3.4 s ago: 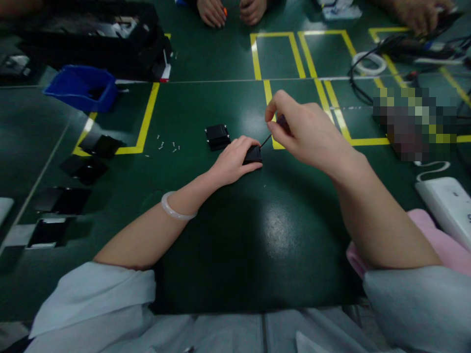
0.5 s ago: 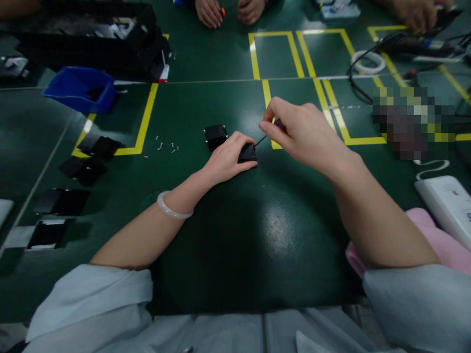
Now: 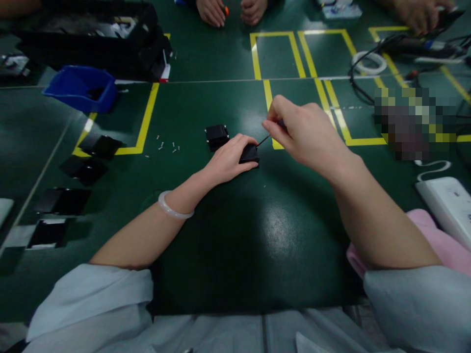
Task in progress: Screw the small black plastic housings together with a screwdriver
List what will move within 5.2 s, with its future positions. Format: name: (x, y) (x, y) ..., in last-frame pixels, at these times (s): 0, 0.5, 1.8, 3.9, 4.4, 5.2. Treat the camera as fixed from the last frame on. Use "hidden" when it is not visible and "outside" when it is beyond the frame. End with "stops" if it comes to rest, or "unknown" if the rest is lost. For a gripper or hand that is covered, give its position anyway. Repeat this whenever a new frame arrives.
small black plastic housing: (249, 154) (251, 158) (251, 158) (249, 159) (249, 159) (256, 159)

